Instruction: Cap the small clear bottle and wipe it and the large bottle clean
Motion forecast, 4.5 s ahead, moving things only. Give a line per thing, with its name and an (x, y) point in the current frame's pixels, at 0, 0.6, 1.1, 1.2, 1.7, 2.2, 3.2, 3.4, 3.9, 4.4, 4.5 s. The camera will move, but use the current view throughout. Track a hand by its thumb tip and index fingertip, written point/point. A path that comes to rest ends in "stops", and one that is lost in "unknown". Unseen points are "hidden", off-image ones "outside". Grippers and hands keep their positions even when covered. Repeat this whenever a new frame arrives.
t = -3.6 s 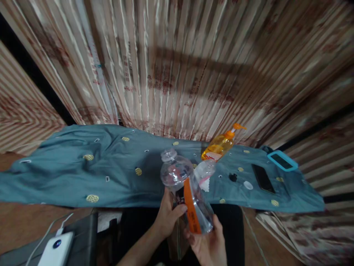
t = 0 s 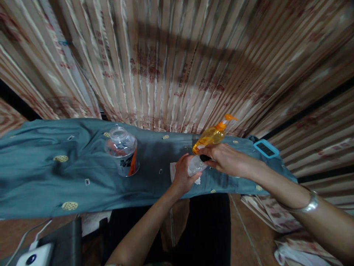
small clear bottle with pink label: (194, 166) (194, 166) (194, 166) (194, 165) (195, 165) (194, 166) (194, 166) (194, 165) (191, 159) (189, 156) (193, 160)
black bottle cap: (204, 157) (203, 156) (204, 156) (204, 156) (204, 155) (204, 156) (203, 157) (202, 156) (199, 150) (196, 147) (200, 152)
white wiping cloth: (183, 174) (183, 174) (183, 174) (183, 174) (183, 174) (183, 174) (183, 174) (183, 174) (188, 178) (211, 175) (214, 170)
left hand: (199, 173)/(195, 157) (199, 173)/(195, 157) (199, 173)/(194, 157) (199, 173)/(195, 157) (199, 173)/(194, 157) (199, 173)/(195, 157) (199, 172)/(195, 158) (199, 172)/(195, 158) (196, 164)/(190, 152) (195, 161)/(187, 151) (197, 165)/(190, 154)
right hand: (204, 162)/(199, 158) (198, 161)/(204, 158) (201, 162)/(199, 152) (201, 161)/(200, 153) (199, 160)/(204, 156) (199, 159)/(204, 156) (199, 162)/(199, 156) (203, 159)/(202, 151) (188, 169)/(190, 162) (208, 172)/(206, 168) (211, 169)/(209, 163)

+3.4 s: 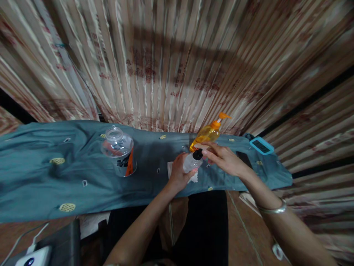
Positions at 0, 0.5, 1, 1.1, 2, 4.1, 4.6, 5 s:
small clear bottle with pink label: (190, 163) (185, 157) (183, 154) (187, 158) (188, 159) hidden (189, 160) (198, 161)
black bottle cap: (197, 154) (191, 148) (189, 145) (193, 150) (193, 152) hidden (195, 151) (209, 151)
white wiping cloth: (181, 173) (186, 177) (207, 173) (210, 168) hidden (182, 157) (175, 160) (180, 168)
left hand: (196, 170)/(191, 156) (193, 162)/(186, 151) (191, 159)/(184, 150) (194, 163)/(187, 152) (195, 167)/(178, 144) (182, 151)/(187, 153) (179, 157)/(180, 164) unknown
right hand: (199, 157)/(199, 150) (185, 168)/(188, 161) (204, 170)/(203, 166) (208, 167)/(206, 161) unknown

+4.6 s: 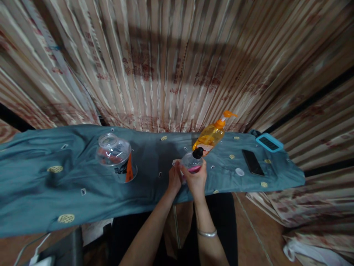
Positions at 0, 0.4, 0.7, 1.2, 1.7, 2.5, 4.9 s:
small clear bottle with pink label: (192, 163) (201, 164) (202, 163) (196, 165) (196, 166) (199, 167) (191, 168)
black bottle cap: (198, 153) (213, 153) (215, 151) (202, 154) (199, 156) (201, 157) (197, 153)
white wiping cloth: (177, 164) (183, 172) (187, 178) (187, 167) (193, 157) (195, 170) (182, 168)
right hand: (191, 161)/(196, 156) (199, 162)/(204, 156) (200, 159)/(205, 154) (191, 165)/(197, 156) (189, 168)/(199, 155) (202, 167)/(198, 157) (198, 164)/(194, 158)

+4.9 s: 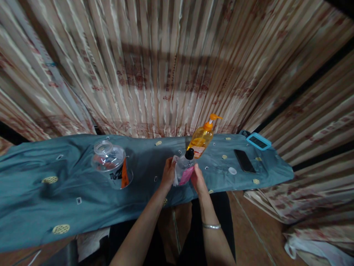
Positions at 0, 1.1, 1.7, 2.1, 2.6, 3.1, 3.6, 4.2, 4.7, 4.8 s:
small clear bottle with pink label: (185, 169) (185, 170) (188, 170) (189, 167) (198, 162) (195, 157) (198, 156) stops
black bottle cap: (190, 154) (192, 158) (193, 158) (193, 158) (205, 152) (203, 144) (204, 143) (209, 142) stops
white wiping cloth: (176, 170) (206, 175) (197, 181) (200, 189) (199, 195) (203, 180) (202, 176) (206, 181) (198, 179) (196, 179)
left hand: (177, 158)/(176, 160) (190, 177)/(186, 161) (189, 182)/(179, 160) (194, 180)/(190, 164) (203, 172)/(190, 157) (196, 168)/(190, 153) (195, 166)/(192, 153) (200, 164)/(195, 151) (197, 164)/(190, 155) (192, 163)/(186, 157)
right hand: (191, 165)/(187, 160) (205, 175)/(202, 172) (193, 179)/(194, 175) (202, 182)/(202, 179) (193, 178)/(196, 173) (195, 167)/(197, 163) (198, 167)/(200, 162) (208, 172)/(209, 169) (200, 174)/(201, 168) (199, 175)/(200, 168)

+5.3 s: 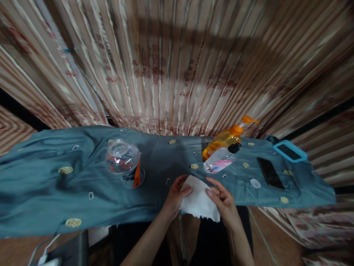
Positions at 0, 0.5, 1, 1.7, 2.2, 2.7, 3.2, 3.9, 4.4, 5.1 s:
large clear bottle with orange label: (126, 163) (126, 163) (126, 163) (126, 163) (126, 163) (128, 161) (160, 187) (160, 191) (161, 192) (156, 185)
white bottle cap: (255, 183) (255, 183) (255, 183) (255, 183) (253, 182) (227, 183) (192, 186) (190, 198) (193, 198) (181, 174)
white wiping cloth: (200, 199) (186, 202) (180, 193) (183, 193) (181, 201) stops
left hand: (194, 188)/(188, 178) (175, 193)/(169, 179) (166, 196)/(164, 181) (166, 191)/(165, 179) (130, 203)/(124, 193) (144, 174)/(123, 161) (151, 189)/(146, 174) (153, 193)/(150, 176) (149, 192)/(152, 177) (150, 187)/(144, 171)
right hand: (207, 190)/(205, 180) (190, 193)/(187, 193) (188, 178)/(189, 171) (245, 179)/(252, 174) (247, 179)/(255, 174) (224, 182)/(228, 177) (186, 192)/(189, 168) (187, 207)/(185, 187) (190, 204)/(188, 185) (190, 187)/(188, 173)

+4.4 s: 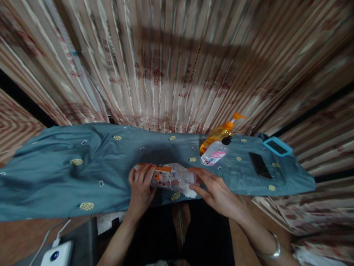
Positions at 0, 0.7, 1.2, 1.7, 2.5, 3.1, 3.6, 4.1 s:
large clear bottle with orange label: (165, 177) (160, 171) (149, 161) (153, 162) (153, 167) (146, 162) (108, 149) (106, 151)
white bottle cap: (192, 177) (182, 164) (148, 141) (147, 139) (144, 133) (136, 129) (100, 131) (95, 133)
white wiping cloth: (188, 191) (188, 191) (184, 175) (172, 169) (172, 187) (182, 162) (187, 150) (153, 171)
left hand: (153, 180)/(156, 167) (154, 176)/(149, 162) (158, 173)/(143, 159) (169, 176)/(154, 159) (164, 176)/(153, 166) (157, 172)/(142, 161) (126, 161)/(101, 153) (125, 162)/(101, 157)
right hand: (190, 184)/(187, 170) (189, 172)/(187, 163) (174, 170)/(175, 164) (164, 157)/(160, 150) (170, 169)/(165, 166) unknown

